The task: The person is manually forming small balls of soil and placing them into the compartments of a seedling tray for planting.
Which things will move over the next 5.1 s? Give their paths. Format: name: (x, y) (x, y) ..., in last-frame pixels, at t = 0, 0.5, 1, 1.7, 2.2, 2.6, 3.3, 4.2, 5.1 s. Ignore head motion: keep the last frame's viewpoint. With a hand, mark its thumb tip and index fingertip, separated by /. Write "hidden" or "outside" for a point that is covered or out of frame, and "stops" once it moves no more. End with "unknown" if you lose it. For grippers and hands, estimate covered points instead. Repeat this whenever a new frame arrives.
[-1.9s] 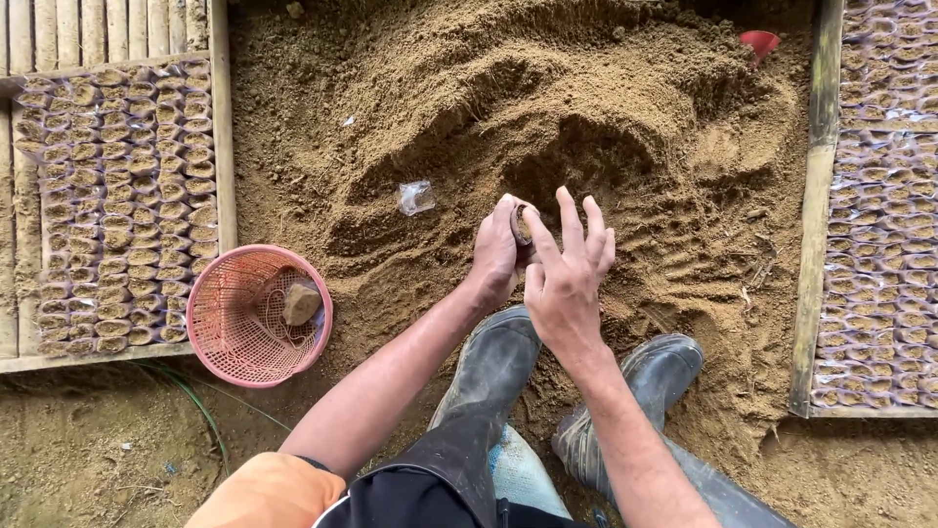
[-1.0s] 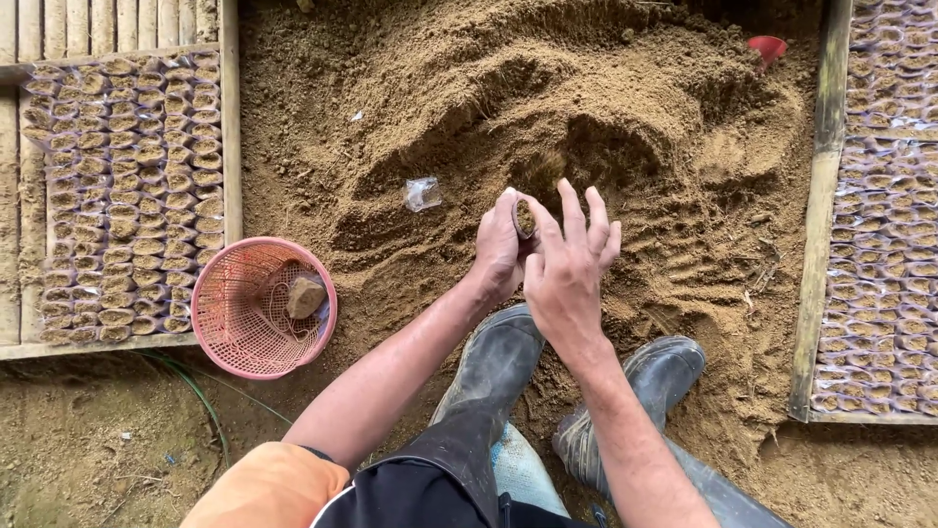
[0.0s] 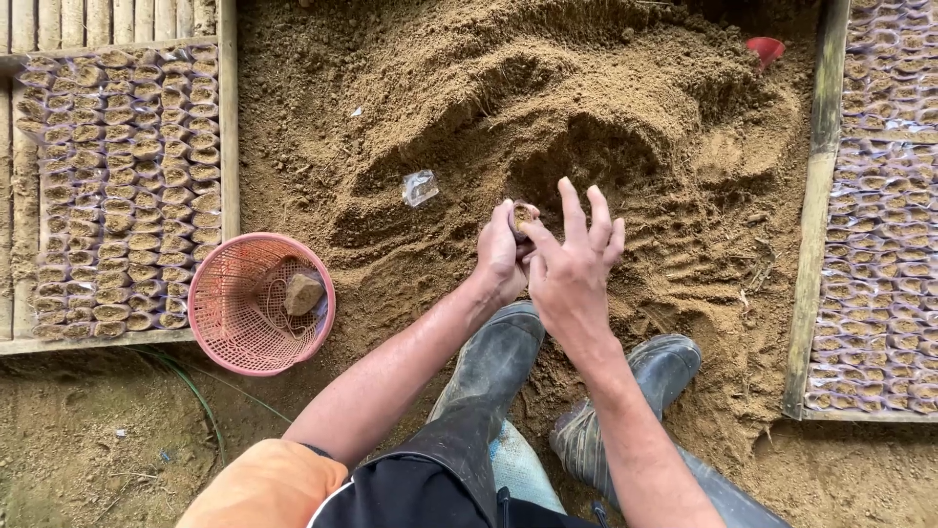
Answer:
left hand: (508, 202)/(534, 213) (508, 204)/(536, 216) (512, 203)/(535, 219) (517, 192)/(537, 213) (510, 192)/(532, 212) (504, 192)/(533, 220) (506, 192)/(531, 217) (515, 194)/(539, 221) (522, 197)/(542, 234)
right hand: (555, 256)/(526, 235) (545, 257)/(523, 223) (548, 267)/(518, 224) (553, 262)/(523, 215) (564, 261)/(535, 209) (550, 260)/(523, 218) (552, 249)/(523, 218) (557, 253)/(528, 217) (556, 268)/(529, 224)

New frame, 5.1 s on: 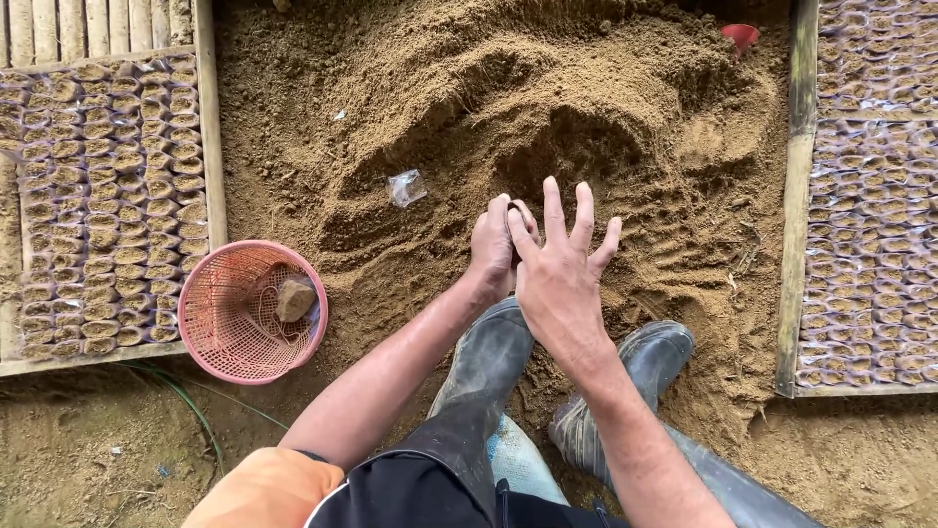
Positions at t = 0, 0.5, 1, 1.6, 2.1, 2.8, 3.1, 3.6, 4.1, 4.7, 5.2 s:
small soil-filled plastic bag: (514, 219) (509, 215) (510, 217) (509, 203) (511, 209) (520, 213) (525, 214) (551, 200) (615, 236) outside outside
left hand: (506, 192)/(527, 227) (498, 189)/(524, 218) (498, 192)/(525, 217) (496, 181)/(512, 202) (498, 190)/(526, 207) (477, 191)/(510, 174) (475, 188)/(518, 178) (493, 196)/(506, 199) (518, 268)/(519, 250) (524, 278)/(526, 252) (598, 243)/(602, 212)
right hand: (542, 259)/(513, 217) (545, 255)/(511, 215) (540, 260)/(509, 213) (550, 237)/(519, 192) (538, 250)/(509, 207) (504, 227)/(522, 203) (515, 228)/(522, 199) (544, 215)/(548, 197) (618, 258)/(611, 230) outside outside

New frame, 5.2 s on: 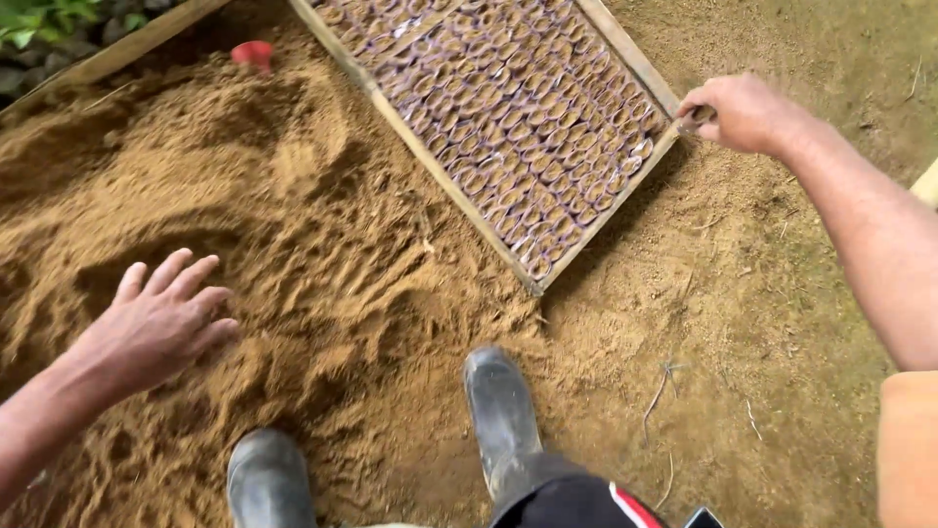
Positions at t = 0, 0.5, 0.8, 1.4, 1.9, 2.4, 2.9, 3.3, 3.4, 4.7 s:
small soil-filled plastic bag: (695, 117) (675, 125) (664, 124) (653, 126) (654, 124) (654, 128) (654, 129) (656, 124) (656, 124) hidden
left hand: (235, 331)/(227, 295) (275, 310)/(292, 219) (278, 307)/(287, 223) (274, 315)/(280, 228) (274, 311)/(277, 229) (271, 313)/(275, 231) (273, 315)/(276, 230) (274, 315)/(276, 229) (273, 316)/(278, 227) (170, 446)/(161, 448)
right hand: (697, 133)/(682, 126) (678, 138)/(668, 127) (667, 136)/(658, 123) (667, 138)/(648, 126) (662, 127)/(658, 118) (659, 127)/(660, 116) (659, 127)/(663, 116) (671, 120)/(673, 103) (687, 103)/(684, 89) (261, 416)/(243, 404)

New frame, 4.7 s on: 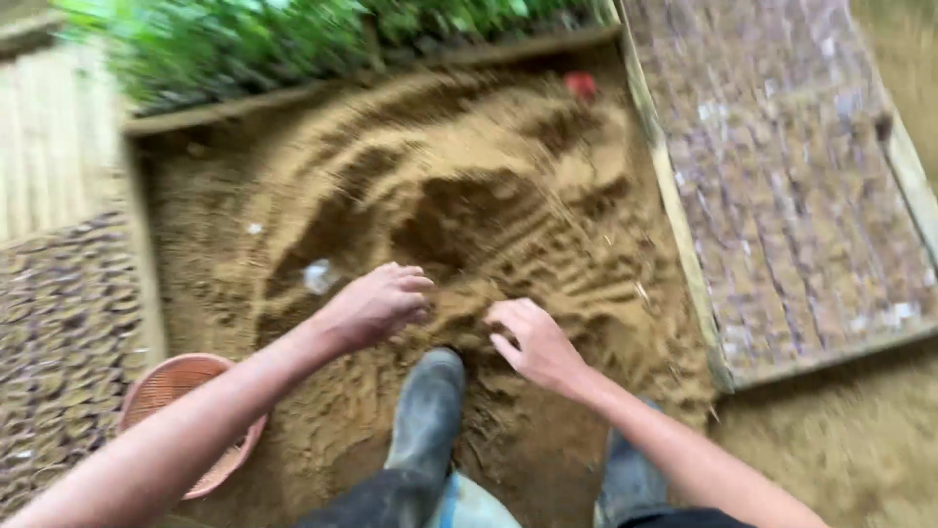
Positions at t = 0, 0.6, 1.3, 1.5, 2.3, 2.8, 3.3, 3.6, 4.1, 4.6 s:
small clear plastic bag: hidden hidden hidden hidden hidden hidden hidden hidden (253, 357) (201, 353)
brown stone: hidden (221, 379) (221, 379) (221, 379) (215, 370) (183, 383) hidden hidden hidden (232, 389)
left hand: (434, 315)/(423, 312) (363, 353)/(358, 328) (203, 383)/(209, 370) (255, 382)/(253, 372) (248, 378)/(228, 355) (217, 379)/(211, 363) (209, 382)/(207, 377) (250, 389)/(214, 364) (252, 363)/(245, 347) (200, 343)/(207, 343)
right hand: (495, 337)/(487, 320) (416, 319)/(417, 283) (451, 270)/(445, 264) (455, 266)/(451, 259) (457, 276)/(455, 271) (457, 274)/(456, 273) (458, 273)/(455, 271) (459, 271)/(456, 269) (455, 265)/(453, 263) (450, 258)/(448, 238)

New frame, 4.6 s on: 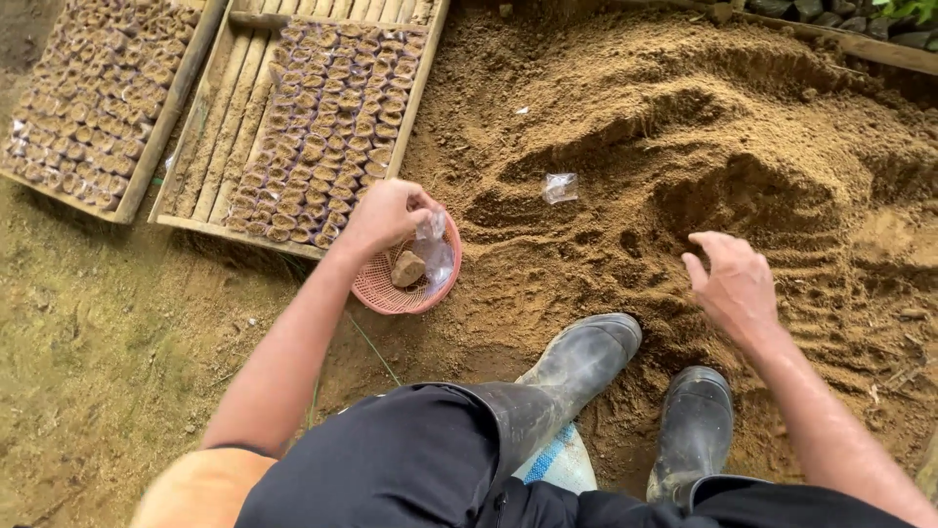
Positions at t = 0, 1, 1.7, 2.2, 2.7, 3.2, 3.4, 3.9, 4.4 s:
small clear plastic bag: (431, 227) (817, 246) (781, 256) (782, 248) (761, 256) (769, 248) (771, 248) (756, 244) (718, 228)
left hand: (435, 218)/(438, 221) (806, 279)/(793, 246) (771, 253)/(770, 264) (768, 223)/(756, 228) (758, 233)/(751, 211) (744, 199)/(735, 188) (739, 206)/(745, 201) (774, 245)/(757, 208) (719, 209)/(721, 169)
right hand: (686, 257)/(691, 236) (850, 257)/(829, 255) (800, 241)/(788, 244) (802, 240)/(798, 246) (774, 249)/(769, 248) (794, 239)/(783, 237) (797, 238)/(787, 236) (777, 243)/(763, 237) (716, 304)/(737, 262)

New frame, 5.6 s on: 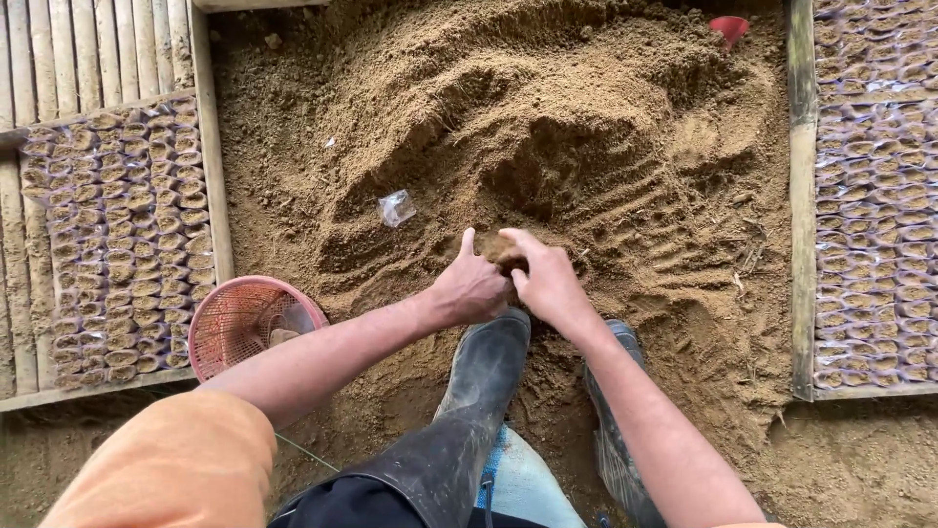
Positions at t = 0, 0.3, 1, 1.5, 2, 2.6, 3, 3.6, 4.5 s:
left hand: (493, 292)/(487, 294) (497, 295)/(497, 280) (490, 289)/(492, 284) (490, 303)/(497, 285) (489, 295)/(497, 289) (484, 300)/(489, 288) (486, 303)/(491, 291) (485, 292)/(488, 285) (480, 314)/(490, 289)
right hand: (514, 280)/(496, 233) (522, 279)/(485, 234) (510, 279)/(486, 240) (522, 297)/(517, 248) (508, 283)/(492, 244) (513, 294)/(494, 246) (529, 271)/(515, 257) (514, 275)/(495, 269) (510, 257)/(507, 253)

